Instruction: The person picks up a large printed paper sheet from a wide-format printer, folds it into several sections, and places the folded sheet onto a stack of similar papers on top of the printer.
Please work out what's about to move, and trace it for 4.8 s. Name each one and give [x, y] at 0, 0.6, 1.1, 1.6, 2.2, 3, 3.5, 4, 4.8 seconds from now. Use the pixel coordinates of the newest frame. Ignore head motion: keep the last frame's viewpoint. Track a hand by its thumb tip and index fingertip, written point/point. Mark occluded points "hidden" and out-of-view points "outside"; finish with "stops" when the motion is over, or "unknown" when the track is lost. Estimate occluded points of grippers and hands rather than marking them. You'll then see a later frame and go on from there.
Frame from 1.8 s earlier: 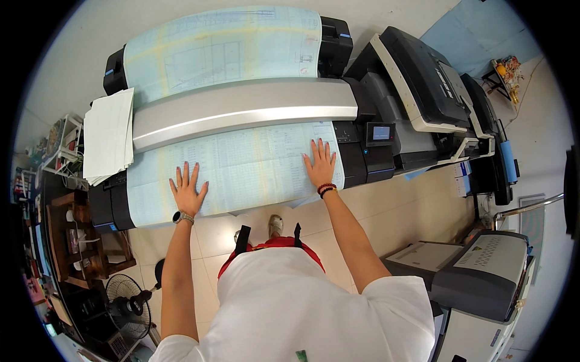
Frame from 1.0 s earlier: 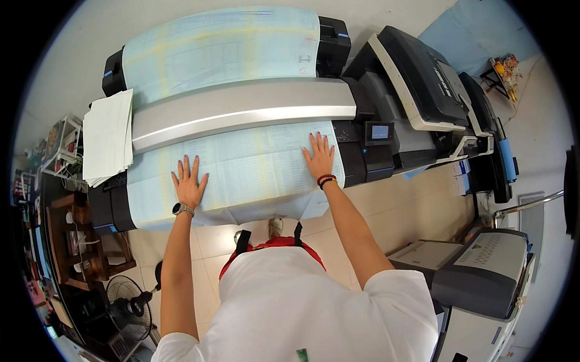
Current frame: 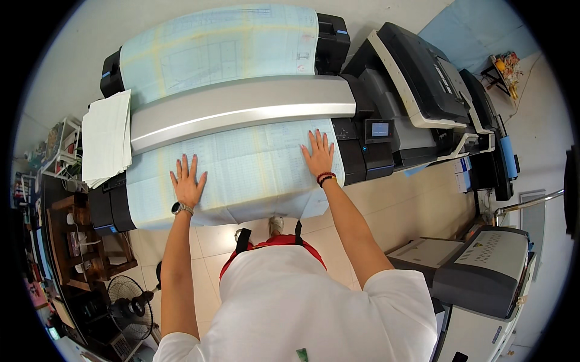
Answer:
large pale blue printed sheet: [218, 47] [218, 47] [219, 49] [213, 55] [213, 56] outside [382, 30] [251, 74] [224, 156]

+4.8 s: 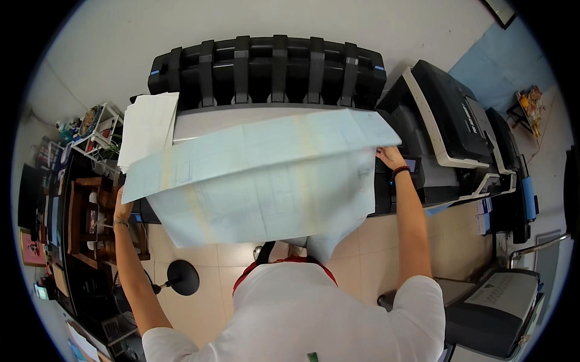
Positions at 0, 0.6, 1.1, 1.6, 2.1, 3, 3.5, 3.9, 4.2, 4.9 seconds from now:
large pale blue printed sheet: [261, 172] [269, 202] [262, 207] [239, 217] [244, 208] [222, 219] [210, 223] [146, 198] [98, 114] [149, 130]
left hand: [133, 186]/[136, 181] [148, 196]/[151, 194] [164, 215]/[160, 211] [167, 229]/[166, 225] [179, 228]/[178, 221] [195, 227]/[191, 221] [203, 229]/[201, 221] [137, 212]/[134, 210] [110, 148]/[97, 123] [171, 137]/[164, 121]
right hand: [380, 138]/[376, 134] [362, 162]/[361, 151] [348, 169]/[344, 161] [295, 184]/[300, 172] [302, 175]/[295, 169] [227, 189]/[226, 181] [217, 201]/[216, 193] [225, 192]/[224, 175] [280, 191]/[282, 177] [325, 231]/[329, 220]

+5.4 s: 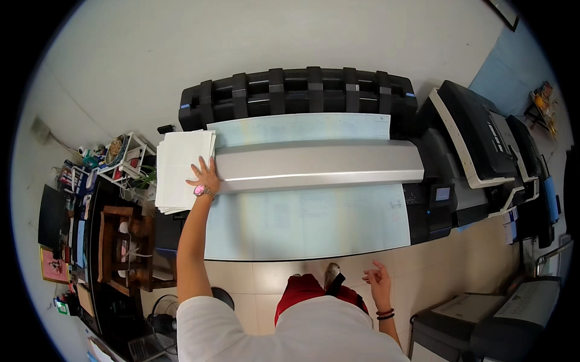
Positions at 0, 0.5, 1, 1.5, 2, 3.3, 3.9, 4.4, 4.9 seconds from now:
large pale blue printed sheet: [306, 215] [306, 215] [306, 215] [306, 215] [264, 137] [268, 124] [281, 139] [274, 137] [274, 134]
left hand: [211, 177]/[211, 157] [244, 181]/[235, 160] [278, 250]/[266, 234] [282, 330]/[276, 330] [287, 335]/[283, 334] [276, 329]/[273, 325] [268, 325]/[267, 319] [263, 320]/[261, 315] [243, 283]/[243, 278]
right hand: [370, 273]/[373, 262] [357, 271]/[360, 261] [370, 166]/[370, 155] [327, 93]/[326, 79] [326, 89]/[324, 80] [332, 89]/[334, 90] [336, 107]/[337, 107] [339, 107]/[341, 107] [342, 117]/[343, 117]

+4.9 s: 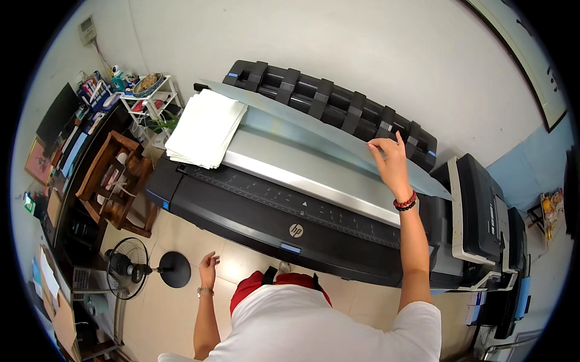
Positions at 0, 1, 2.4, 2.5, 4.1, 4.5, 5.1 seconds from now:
large pale blue printed sheet: [317, 132] [326, 143] [303, 143] [300, 145] [369, 91] [356, 78] [333, 131]
left hand: [213, 258]/[215, 253] [221, 240]/[224, 236] [256, 235]/[260, 227] [258, 237]/[259, 230] [274, 24]/[264, 22] unknown
right hand: [373, 146]/[373, 146] [375, 156]/[375, 156] [423, 126]/[421, 124] [425, 124]/[424, 122] unknown

